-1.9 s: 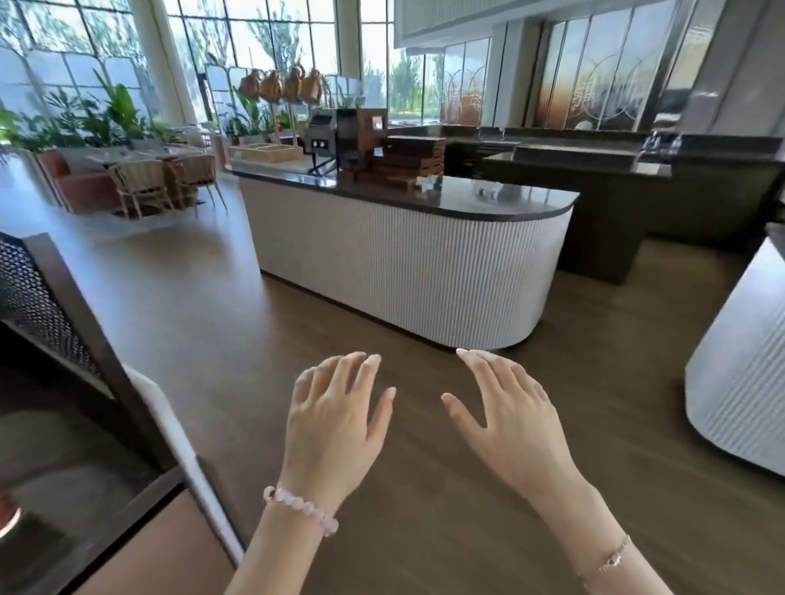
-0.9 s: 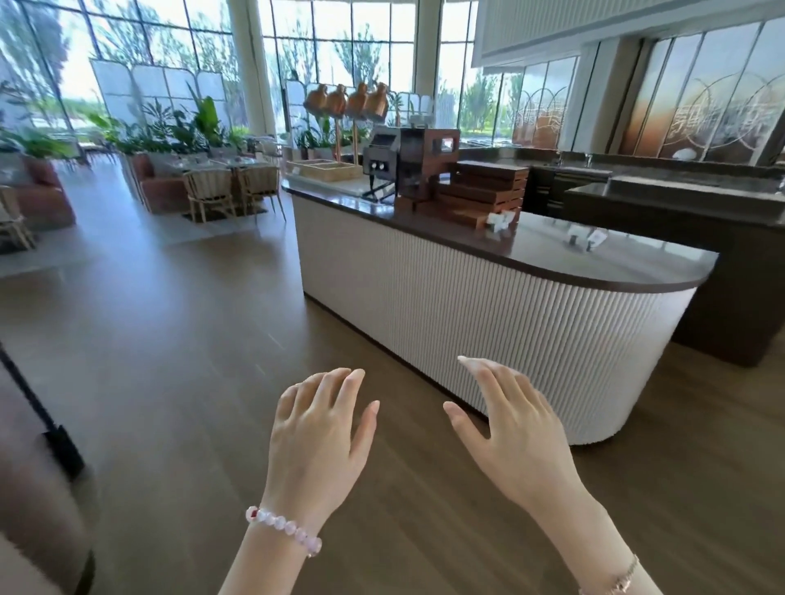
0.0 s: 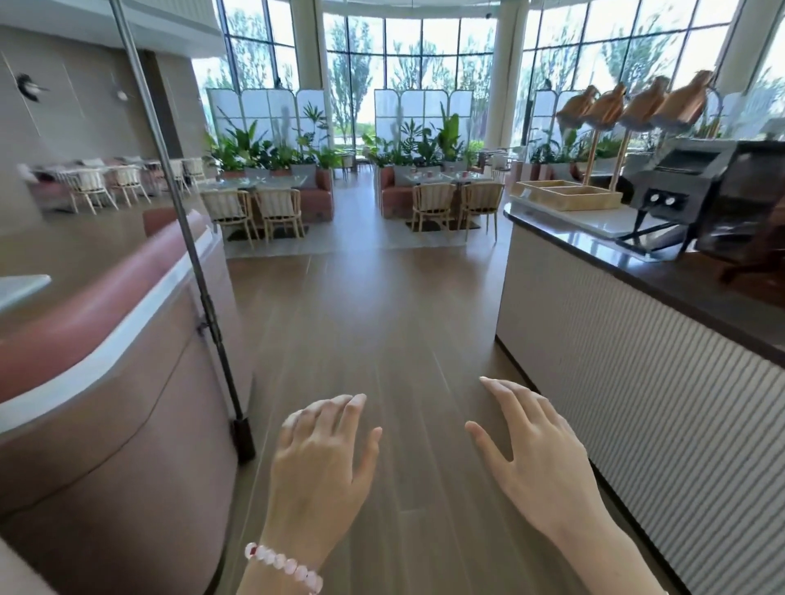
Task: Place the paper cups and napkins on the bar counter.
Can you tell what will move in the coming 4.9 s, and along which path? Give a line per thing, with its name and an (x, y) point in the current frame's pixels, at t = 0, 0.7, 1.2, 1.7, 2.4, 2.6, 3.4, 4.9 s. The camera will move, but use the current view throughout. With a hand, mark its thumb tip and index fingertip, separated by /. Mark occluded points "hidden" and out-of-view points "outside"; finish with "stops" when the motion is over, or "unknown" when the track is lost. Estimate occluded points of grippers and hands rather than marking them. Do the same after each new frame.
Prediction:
left hand: (373, 431)/(361, 411) (350, 253)/(345, 254) (351, 210)/(347, 211) (343, 196)/(341, 198) (344, 182)/(343, 183) (349, 176)/(347, 178) (346, 172)/(345, 170) (356, 161)/(355, 159)
right hand: (470, 427)/(484, 387) (381, 247)/(389, 242) (373, 212)/(378, 203) (360, 196)/(364, 191) (357, 179)/(360, 178) (360, 173)/(363, 173) (355, 167)/(358, 166) (362, 157)/(365, 157)

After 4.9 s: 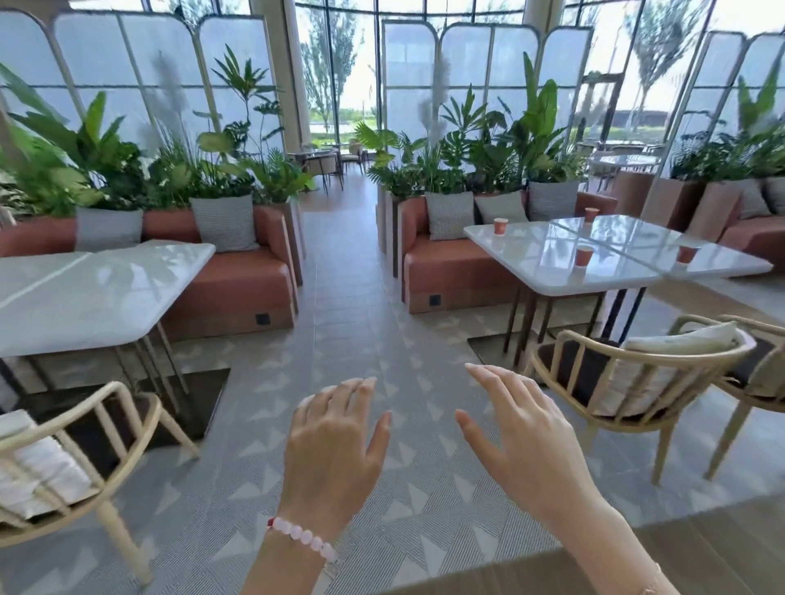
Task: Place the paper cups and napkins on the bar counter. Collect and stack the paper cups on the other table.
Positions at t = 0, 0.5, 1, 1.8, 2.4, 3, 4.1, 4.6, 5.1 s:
left hand: (382, 419)/(369, 389) (391, 269)/(383, 265) (407, 227)/(403, 225) (433, 198)/(434, 199) (473, 198)/(473, 194) (518, 197)/(521, 198) (547, 220)/(551, 224) stops
right hand: (456, 410)/(470, 372) (430, 264)/(439, 254) (431, 222)/(439, 218) (447, 200)/(458, 197) (484, 191)/(493, 193) (521, 195)/(532, 198) (553, 223)/(565, 223) (566, 247)/(584, 250) (568, 252)/(586, 254)

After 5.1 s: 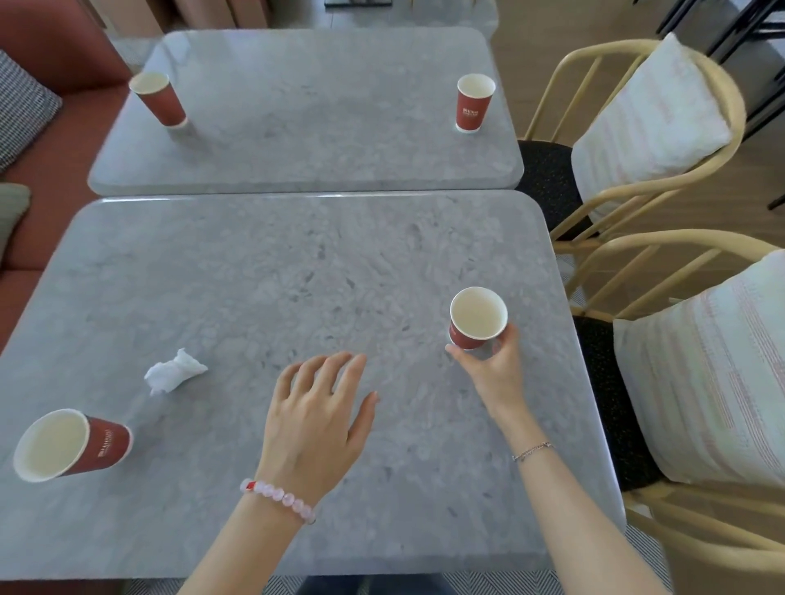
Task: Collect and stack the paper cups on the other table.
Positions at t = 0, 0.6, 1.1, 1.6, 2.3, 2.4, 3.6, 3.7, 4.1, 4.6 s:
red paper cup: (476, 318) (467, 314) (398, 348) (297, 382) (165, 435) (157, 437) (188, 414) (194, 414) (213, 425) (240, 443)
red paper cup: (71, 445) (71, 445) (71, 445) (71, 445) (71, 445) (71, 445) (23, 411) (5, 399) (69, 401) (196, 420)
left hand: (369, 389)/(354, 365) (342, 389)/(331, 365) (281, 407)/(274, 377) (182, 464)/(183, 429) (80, 524)/(56, 505) (73, 507)/(34, 502) (70, 429)/(9, 400) (53, 428)/outside (98, 458)/(85, 371) (213, 481)/(191, 390)
right hand: (444, 348)/(483, 316) (442, 337)/(476, 310) (370, 387)/(412, 338) (272, 430)/(303, 380) (152, 489)/(166, 425) (142, 492)/(154, 427) (168, 460)/(193, 398) (173, 460)/(200, 399) (182, 464)/(211, 397) (216, 469)/(247, 406)

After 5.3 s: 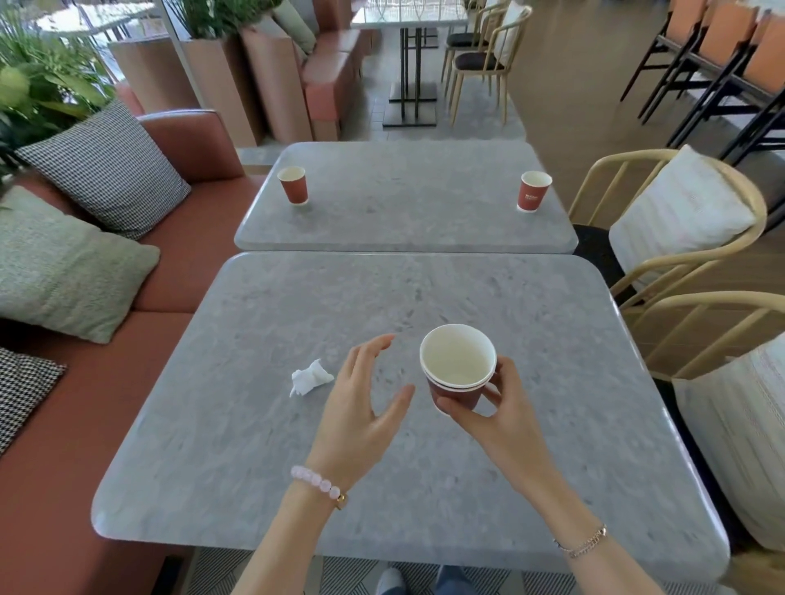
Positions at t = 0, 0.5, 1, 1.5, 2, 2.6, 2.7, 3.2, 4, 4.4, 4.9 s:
red paper cup: (456, 385) (529, 369) (680, 414) outside hidden hidden hidden hidden outside outside outside
red paper cup: (457, 357) (537, 340) (705, 382) outside hidden hidden hidden hidden outside outside outside
left hand: (415, 387)/(399, 341) (444, 355)/(432, 331) (566, 373)/(549, 342) (774, 554)/(753, 488) outside unknown
right hand: (435, 404)/(469, 364) (508, 393)/(543, 346) (639, 424)/(712, 381) outside unknown

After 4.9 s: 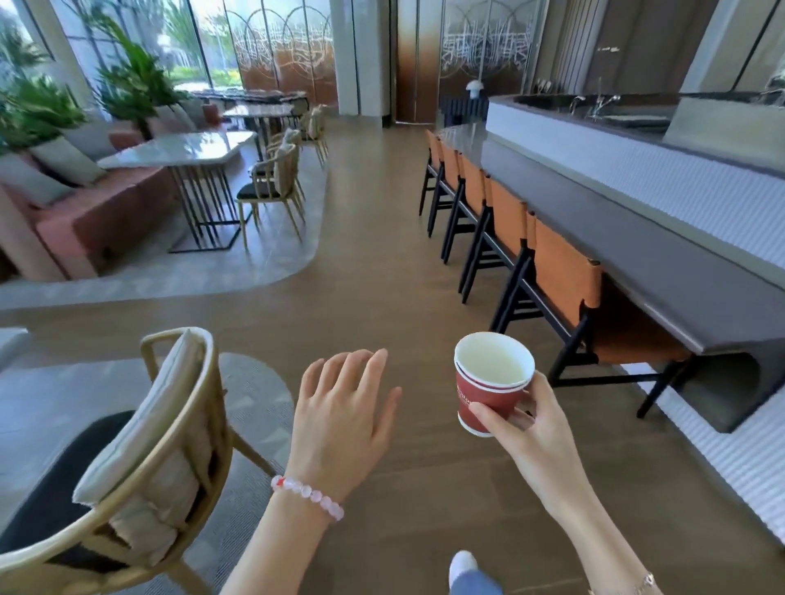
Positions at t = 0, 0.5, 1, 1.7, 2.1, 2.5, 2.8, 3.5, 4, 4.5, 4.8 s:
red paper cup: (489, 396) (413, 242) (336, 208) (212, 179) (162, 173) (101, 179) (36, 175) outside outside outside outside
red paper cup: (494, 361) (411, 224) (333, 196) (206, 169) (153, 165) (90, 171) (23, 168) outside outside outside outside
left hand: (391, 387)/(379, 361) (357, 250)/(343, 246) (291, 211)/(281, 212) (185, 188)/(172, 187) (142, 173)/(127, 177) (76, 178)/(61, 184) (11, 178)/outside outside outside outside outside
right hand: (470, 414)/(491, 372) (405, 251)/(412, 230) (331, 216)/(335, 199) (210, 187)/(207, 171) (163, 180)/(155, 167) (104, 188)/(95, 174) (39, 180)/(26, 172) outside outside outside outside

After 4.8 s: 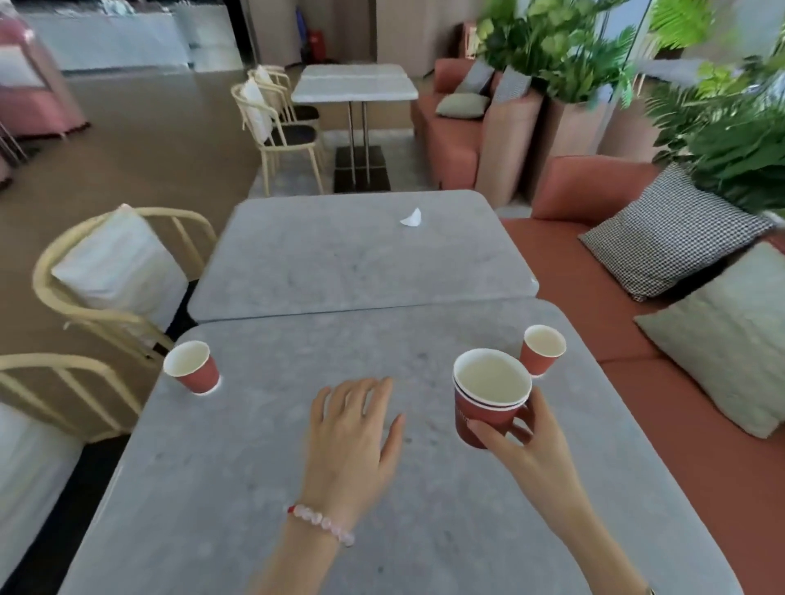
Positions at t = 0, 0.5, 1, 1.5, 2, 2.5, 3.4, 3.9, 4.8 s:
red paper cup: (487, 413) (445, 392) (405, 399) (337, 389) (251, 362) (264, 355) (307, 359) (362, 410) (432, 439)
red paper cup: (492, 378) (442, 359) (400, 366) (333, 358) (249, 335) (264, 332) (307, 334) (361, 380) (428, 419)
red paper cup: (193, 367) (193, 367) (193, 367) (193, 367) (193, 367) (194, 366) (210, 332) (266, 334) (420, 376)
left hand: (396, 414)/(383, 392) (369, 417)/(348, 399) (332, 442)/(310, 418) (253, 422)/(237, 404) (198, 405)/(173, 396) (218, 369)/(178, 367) (233, 342)/(196, 324) (288, 355)/(256, 326) (445, 411)/(403, 355)
right hand: (468, 430)/(492, 388) (432, 413)/(448, 366) (395, 422)/(406, 370) (326, 409)/(342, 358) (238, 377)/(259, 335) (250, 369)/(272, 333) (295, 374)/(314, 335) (349, 427)/(367, 382) (413, 451)/(430, 394)

